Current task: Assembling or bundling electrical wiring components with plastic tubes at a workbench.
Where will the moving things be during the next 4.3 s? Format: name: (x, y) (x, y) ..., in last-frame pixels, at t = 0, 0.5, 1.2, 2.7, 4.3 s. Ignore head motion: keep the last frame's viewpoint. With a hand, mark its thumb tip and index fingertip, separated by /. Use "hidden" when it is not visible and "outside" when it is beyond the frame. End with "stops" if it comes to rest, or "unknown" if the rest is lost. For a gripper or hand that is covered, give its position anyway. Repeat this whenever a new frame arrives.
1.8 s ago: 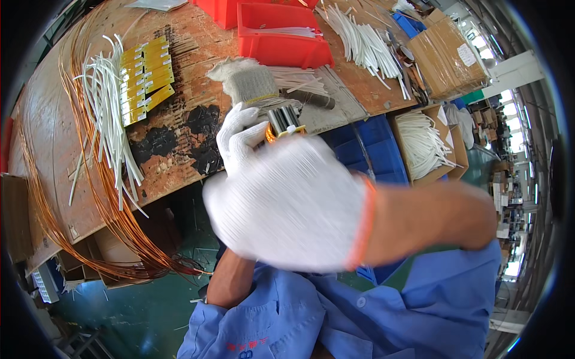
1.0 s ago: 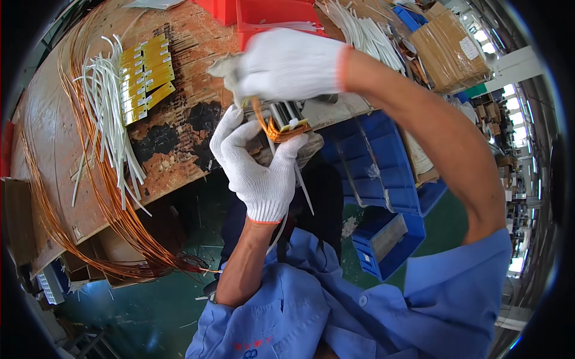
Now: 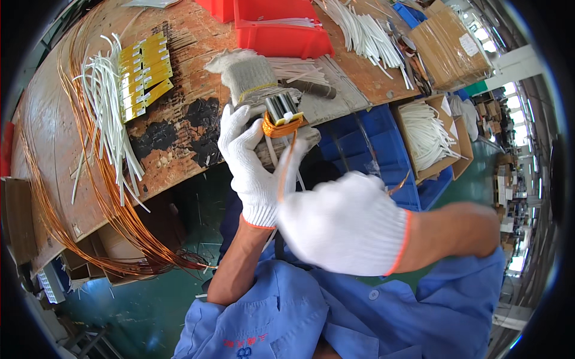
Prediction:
orange copper wire: (290, 153) (284, 131) (261, 124) (278, 129) (314, 145)
left hand: (298, 145)/(260, 123) (285, 138)/(260, 112) (291, 128)/(249, 115) (293, 135)/(256, 110) (295, 132)/(263, 103)
right hand: (307, 221)/(300, 205) (324, 134)/(329, 130) (256, 99)/(282, 92) (299, 101)/(308, 114) (338, 197)/(332, 184)

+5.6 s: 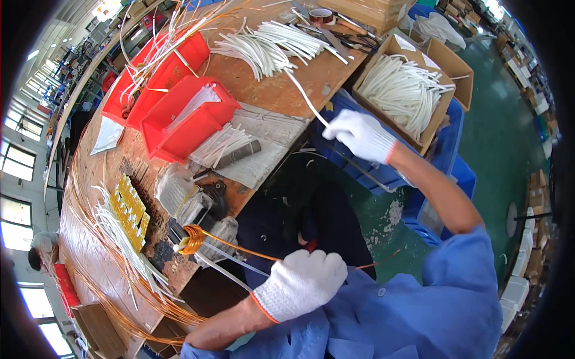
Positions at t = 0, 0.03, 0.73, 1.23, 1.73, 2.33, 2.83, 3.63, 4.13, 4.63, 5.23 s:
orange copper wire: (247, 251) (250, 251) (383, 237) (413, 259) (417, 263) (417, 261) (410, 260) (402, 257) (387, 263) (427, 264) (329, 256)
white insulating sleeve tube: (308, 101) (314, 108) hidden hidden (450, 263) (473, 250) (477, 250) (453, 265) (480, 256) (464, 259) (447, 262)
left hand: (327, 277)/(331, 271) (329, 275)/(333, 268) (433, 247)/(436, 242) (454, 263)/(450, 258) (454, 264)/(449, 260) (456, 266)/(451, 259) (454, 267)/(447, 261) (452, 267)/(444, 263) (456, 266)/(446, 248) (425, 265)/(419, 264) (408, 269)/(407, 267)
right hand: (339, 126)/(332, 127) (348, 139)/(339, 141) (469, 242)/(472, 231) (455, 268)/(461, 256) (447, 271)/(455, 261) (444, 273)/(451, 256) (442, 276)/(452, 256) (444, 271)/(459, 243) (444, 271)/(464, 241) (428, 272)/(440, 245) (401, 281)/(412, 273)

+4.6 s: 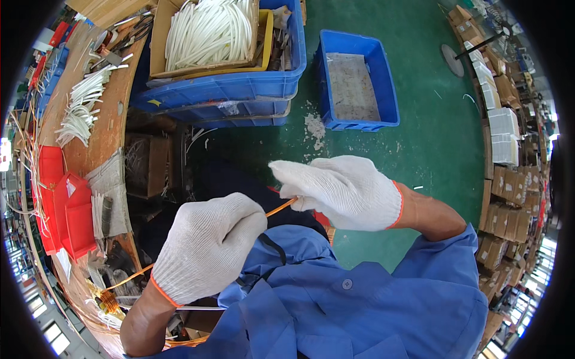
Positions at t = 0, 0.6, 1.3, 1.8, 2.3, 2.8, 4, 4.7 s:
orange copper wire: (275, 211) (156, 270) (157, 255) (257, 184) (133, 280) (250, 279) hidden hidden
white insulating sleeve tube: (357, 157) (342, 170) (197, 232) (168, 253) (168, 276) (175, 303) (115, 262) (119, 260)
translucent cable tie: hidden hidden hidden hidden (137, 300) (137, 300) (137, 300) (118, 297)
left hand: (256, 222)/(254, 221) (259, 228)/(262, 223) (137, 272)/(138, 258) (125, 287)/(125, 271) (213, 277)/(197, 273) (175, 302)/(158, 307) (133, 291)/(121, 294) (131, 290)/(122, 291)
right hand: (306, 207)/(277, 174) (289, 230)/(300, 212) (214, 231)/(219, 226) (192, 254)/(190, 245) (310, 231)/(309, 232) (323, 244)/(317, 247) (108, 251)/(100, 247) (124, 309)/(132, 304)

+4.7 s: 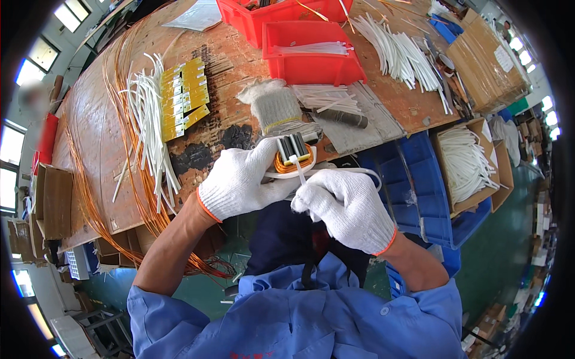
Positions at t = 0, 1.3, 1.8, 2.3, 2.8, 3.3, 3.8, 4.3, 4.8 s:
copper-wound coil on metal core: (292, 153) (292, 153) (292, 153) (292, 153) (297, 146) (391, 149) hidden hidden hidden
white insulating sleeve tube: (346, 171) (343, 174) (390, 180) (354, 167) (374, 169) (380, 225) hidden hidden hidden
translucent cable tie: (301, 174) (302, 182) (301, 202) (300, 213) (297, 217) hidden hidden hidden hidden
metal vise handle: hidden hidden hidden hidden (317, 195) (314, 212) (311, 229) (311, 229) hidden
small red bin of cable ties: (313, 55) (313, 55) (313, 55) (313, 55) (313, 55) (313, 55) (313, 55) (313, 55) (318, 31)
bunch of short white tubes: (325, 98) (325, 98) (325, 98) (325, 98) (325, 98) (325, 98) (325, 98) (325, 98) (312, 107)
left hand: (295, 183)/(273, 159) (293, 185)/(276, 155) (293, 182)/(272, 160) (294, 194)/(274, 150) (312, 154)/(280, 135) (365, 125)/(353, 105) outside (337, 28)/(328, 24) (304, 47)/(299, 46)
right hand: (299, 196)/(300, 202) (300, 221)/(304, 224) (319, 162)/(309, 179) (325, 212)/(328, 202) (329, 207)/(342, 197) (317, 254)/(312, 175) (446, 52)/(420, 45) (353, 115)/(343, 99) (343, 119)/(322, 91)

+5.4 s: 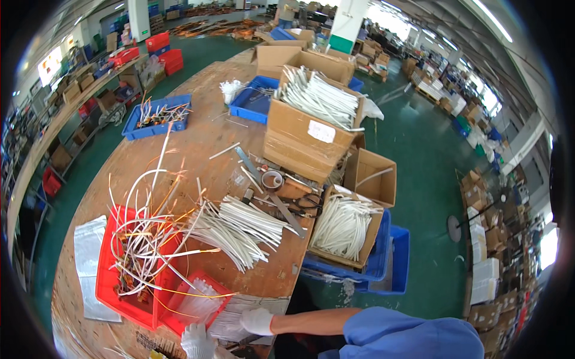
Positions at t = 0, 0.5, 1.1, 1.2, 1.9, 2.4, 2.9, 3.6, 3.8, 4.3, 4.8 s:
bunch of short white tubes: (229, 325) (402, 262) (490, 227) (494, 219) (477, 200) (462, 159) (422, 130) (366, 116) (343, 110) hidden hidden
left hand: (210, 337)/(203, 329) (391, 269)/(369, 255) (483, 219)/(483, 223) (486, 210)/(487, 214) (476, 203)/(471, 193) (460, 172)/(456, 160) (417, 162)/(411, 164) (449, 187)/(449, 188) (443, 178)/(444, 180) (450, 155)/(448, 156) (460, 199)/(459, 200)
right hand: (245, 323)/(245, 320) (389, 269)/(377, 271) (486, 237)/(478, 239) (489, 236)/(478, 234) (477, 198)/(472, 200) (459, 160)/(457, 162) (418, 136)/(420, 138) (366, 120)/(369, 121) (357, 119)/(361, 122) (416, 167)/(416, 168) (450, 205)/(449, 205)

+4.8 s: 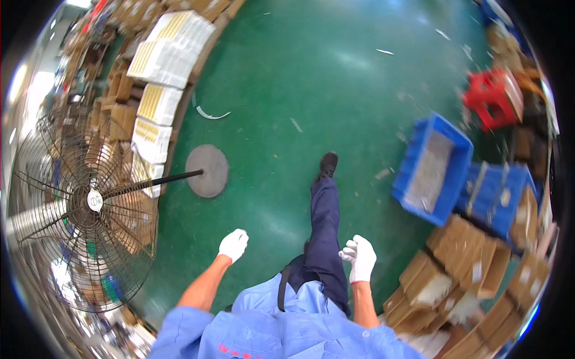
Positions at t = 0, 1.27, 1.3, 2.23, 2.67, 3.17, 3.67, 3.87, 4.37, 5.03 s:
long curved white tube: (212, 117) (329, 160) (339, 154) (470, 148) (461, 156) (466, 180) (469, 171) (463, 169) (453, 169) (447, 172)
open, nearly empty cardboard box: (481, 265) (481, 265) (481, 265) (481, 265) (486, 268) (401, 319) (415, 294) stops
long curved white tube: (487, 267) (487, 267) (487, 267) (487, 267) (487, 267) (410, 320) (428, 311) stops
left hand: (248, 237)/(247, 236) (311, 101)/(315, 104) (321, 104)/(323, 106) (510, 208)/(506, 213) (498, 230)/(490, 228) (497, 245)/(492, 243) (488, 240)/(483, 237) (484, 240)/(478, 238) (462, 257)/(457, 254) (449, 249)/(445, 248)
right hand: (361, 239)/(356, 238) (325, 123)/(329, 122) (342, 115)/(346, 114) (496, 240)/(496, 230) (475, 285)/(463, 289) (383, 316)/(381, 315) (416, 275)/(404, 267) (463, 268)/(447, 261) (389, 255)/(387, 256) (395, 279)/(396, 276)

